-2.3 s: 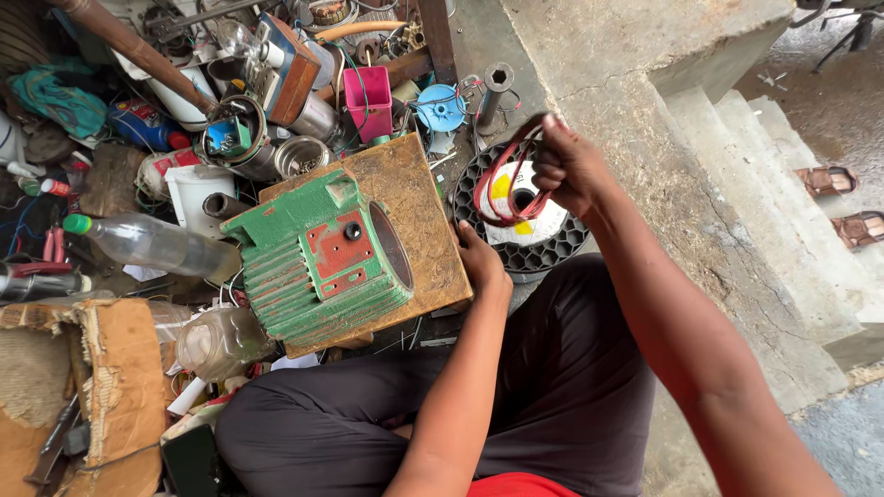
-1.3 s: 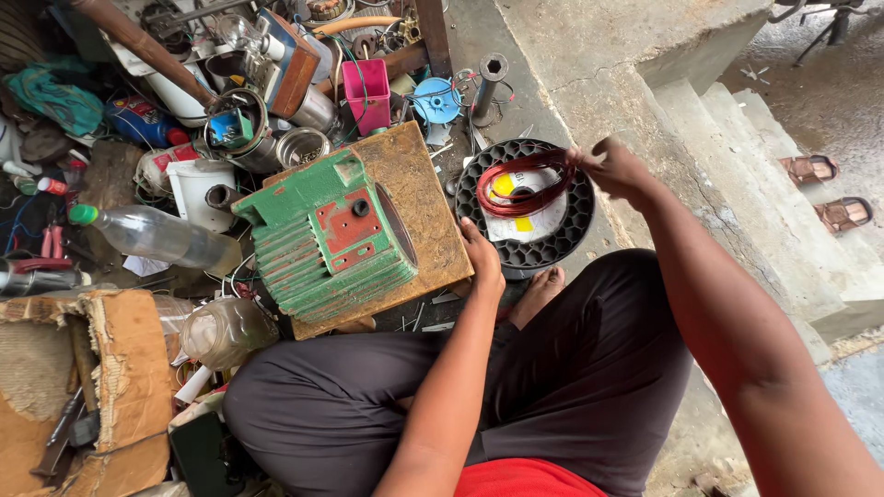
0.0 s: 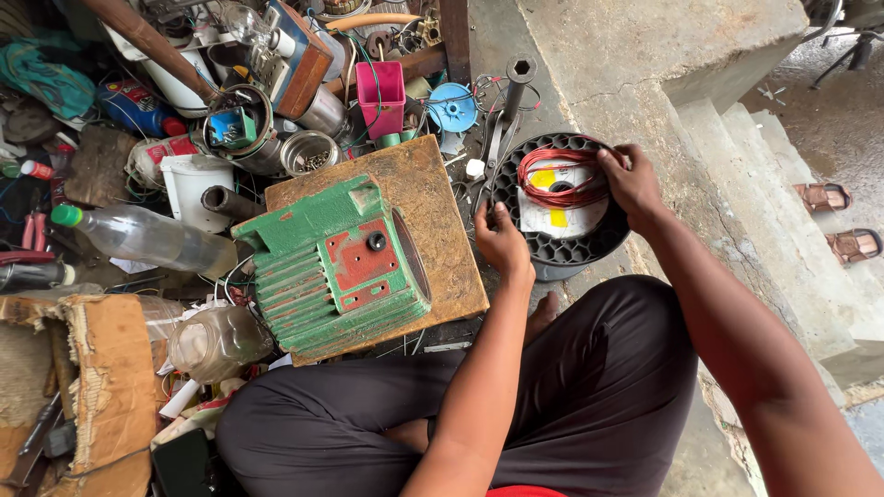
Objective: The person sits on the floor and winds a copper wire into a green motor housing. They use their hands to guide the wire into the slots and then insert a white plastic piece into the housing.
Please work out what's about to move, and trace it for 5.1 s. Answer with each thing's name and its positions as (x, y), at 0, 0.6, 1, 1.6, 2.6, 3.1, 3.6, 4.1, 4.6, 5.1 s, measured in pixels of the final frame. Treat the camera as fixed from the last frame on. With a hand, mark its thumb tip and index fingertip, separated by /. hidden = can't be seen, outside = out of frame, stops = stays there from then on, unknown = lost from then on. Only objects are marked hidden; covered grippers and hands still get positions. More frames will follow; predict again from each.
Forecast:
large copper wire bundle: (564, 177) (540, 192) (540, 208) (539, 211) (551, 228) stops
small copper wire coil: hidden hidden hidden hidden (517, 180) (492, 187) (519, 222) (514, 200) (547, 210) (563, 212)
black plastic wire spool: (561, 199) (541, 213) (547, 214) (545, 225) stops
left hand: (497, 205)/(486, 201) (497, 217)/(484, 204) (513, 223)/(488, 225) (521, 257)/(498, 223) (466, 207)/(484, 196) (437, 212)/(447, 193) (450, 215)/(468, 207) (465, 216)/(468, 194) (526, 259)/(526, 239) (535, 247)/(537, 231)
right hand: (599, 156)/(610, 155) (578, 157)/(582, 156) (569, 179)/(568, 173) (535, 233)/(547, 222) (540, 208)/(565, 172) (539, 214)/(534, 175) (552, 188)/(555, 178) (550, 208)/(556, 177) (595, 173)/(594, 155) (613, 190)/(619, 165)

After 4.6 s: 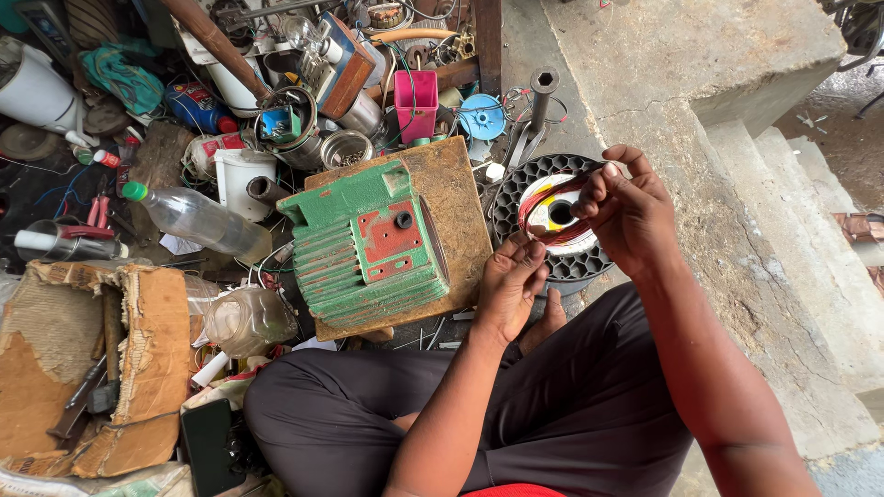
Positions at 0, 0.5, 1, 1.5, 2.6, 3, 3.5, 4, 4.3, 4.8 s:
small copper wire coil: (564, 204) (578, 204) (556, 210) (551, 219) (532, 214) (546, 216) (542, 208) (570, 215) (515, 286) (495, 263)
left hand: (542, 248)/(543, 233) (550, 237)/(553, 224) (504, 222)/(519, 222) (484, 221)/(517, 212) (469, 224)/(490, 209) (487, 233)/(496, 223) (517, 247)/(516, 219) (552, 289)/(518, 241) (527, 296)/(513, 273) (482, 279)/(489, 269)
right hand: (608, 170)/(608, 155) (623, 182)/(630, 162) (585, 195)/(588, 183) (569, 212)/(573, 204) (584, 205)/(585, 191) (573, 202)/(575, 181) (572, 207)/(549, 211) (587, 230)/(571, 232) (512, 331)/(504, 320) (524, 272)/(538, 253)

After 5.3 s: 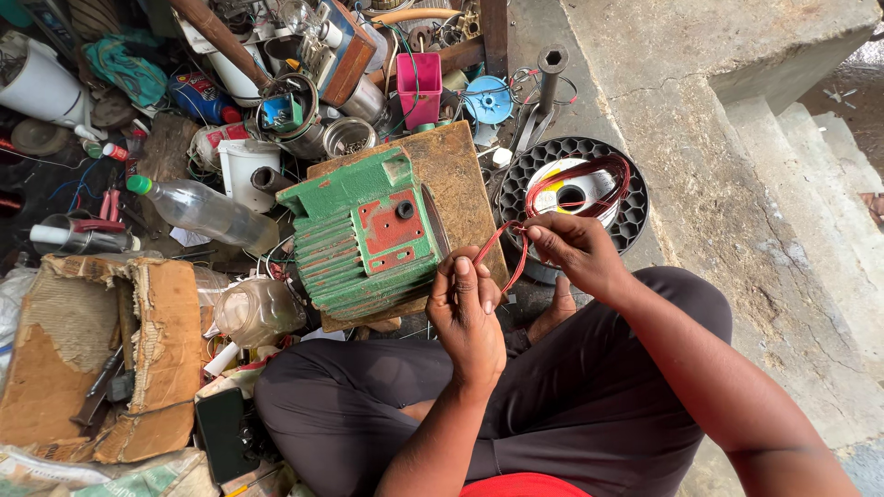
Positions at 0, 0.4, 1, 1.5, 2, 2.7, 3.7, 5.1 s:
small copper wire coil: (500, 260) (501, 256) (571, 205) (575, 170) (575, 171) (575, 183) stops
left hand: (462, 264)/(478, 255) (472, 265)/(486, 256) (551, 218)/(544, 177) (533, 194)/(526, 173) (522, 191)/(535, 185) (523, 198)/(536, 202) (530, 200)/(539, 199) (548, 220)/(542, 202)
right hand: (535, 233)/(521, 232) (531, 236)/(518, 225) (595, 210)/(583, 183) (621, 159)/(612, 160) (647, 145)/(611, 146) (616, 161)/(602, 171) (606, 166)/(607, 160) (598, 186)/(578, 193)

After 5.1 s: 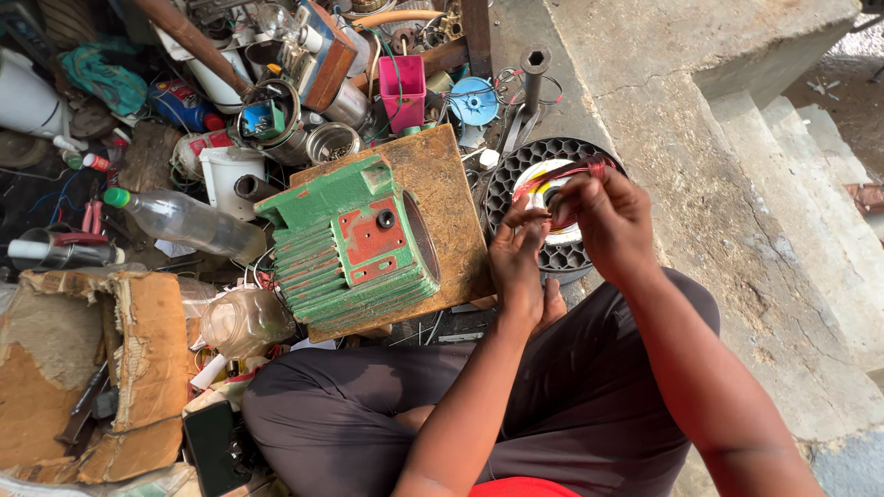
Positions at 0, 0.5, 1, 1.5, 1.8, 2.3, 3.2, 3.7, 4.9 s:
small copper wire coil: (557, 186) (513, 224) (493, 233) (508, 238) (496, 243) (509, 244) (496, 238) (506, 242) (468, 220)
left hand: (536, 222)/(530, 204) (479, 247)/(493, 236) (442, 246)/(463, 268) (459, 252)/(479, 276) (444, 252)/(466, 276) (497, 268)/(511, 271) (488, 253)/(496, 245) (498, 262)/(487, 252) (368, 192)/(337, 171)
right hand: (585, 189)/(565, 195) (497, 279)/(498, 257) (501, 271)/(505, 250) (526, 203)/(515, 192) (521, 274)/(496, 218) (507, 220)/(526, 221) (521, 257)/(518, 249) (523, 270)/(507, 254) (483, 255)/(460, 229)

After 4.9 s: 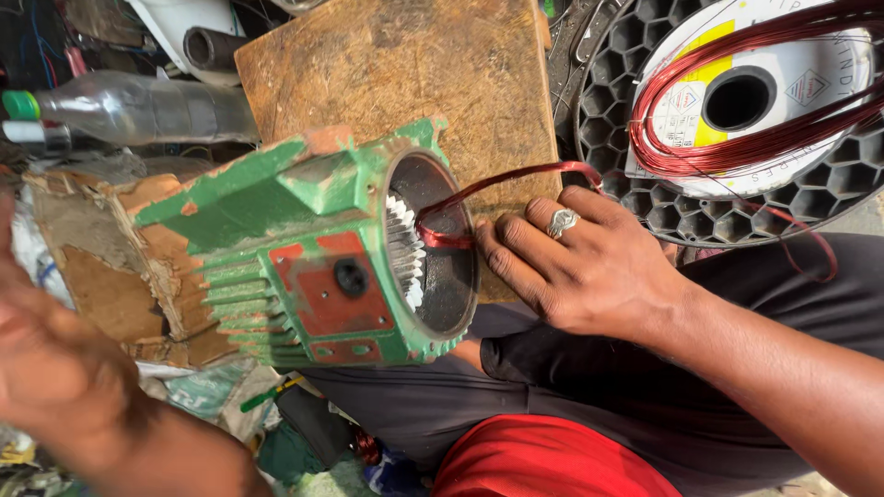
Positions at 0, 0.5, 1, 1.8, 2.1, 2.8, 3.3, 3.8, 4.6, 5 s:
green motor housing: (325, 248) (352, 274) (327, 201) (322, 197) (324, 189) (329, 187) (325, 184) (310, 190) (313, 179) (312, 176)
small copper wire coil: (508, 203) (540, 221) (547, 227) (550, 217) (544, 220) (543, 217) (469, 242) (461, 240) (465, 236) (498, 197)
left hand: (273, 269)/(226, 200) (331, 245)/(248, 228) (337, 328)/(221, 275) (302, 283)/(283, 261) (308, 278)/(284, 264) (286, 292)/(278, 264) (300, 288)/(262, 272) (304, 288)/(260, 274) (269, 299)/(262, 260) (250, 311)/(264, 244)
right hand: (532, 270)/(490, 231) (557, 291)/(516, 245) (562, 286)/(521, 247) (561, 288)/(531, 246) (561, 292)/(530, 249) (556, 284)/(523, 247) (452, 289)/(464, 267) (441, 294)/(448, 265) (466, 297)/(437, 265) (494, 260)/(489, 244)

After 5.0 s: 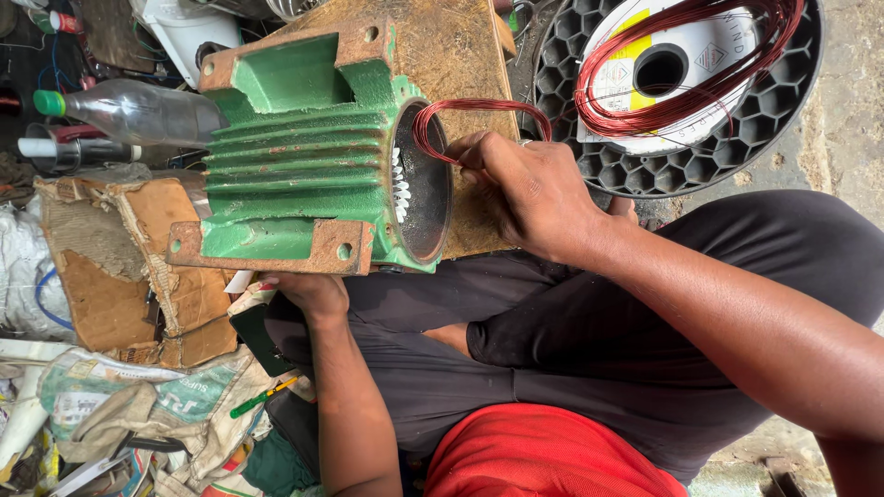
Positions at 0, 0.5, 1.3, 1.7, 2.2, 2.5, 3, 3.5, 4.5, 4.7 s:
green motor housing: (315, 166) (319, 164) (316, 159) (318, 162) (321, 163) (324, 165) (320, 163) (322, 155) (350, 146) (341, 148)
small copper wire coil: (481, 128) (475, 138) (445, 151) (448, 148) (451, 145) (455, 140) (451, 148) (454, 145) hidden hidden
left hand: (261, 278)/(272, 223) (262, 280)/(276, 220) (274, 280)/(273, 232) (271, 274)/(277, 224) (275, 273)/(277, 225) (331, 244)/(292, 234) (283, 257)/(259, 229) (269, 231)/(269, 202) (313, 204)/(290, 188) (294, 215)/(250, 213)
right hand: (481, 190)/(475, 166) (468, 193)/(467, 174) (431, 203)/(422, 179) (433, 198)/(434, 175) (436, 194)/(446, 176) (438, 192)/(449, 174) (436, 195)/(448, 180) (439, 194)/(451, 177) (639, 112)/(656, 93) (621, 135)/(641, 80)

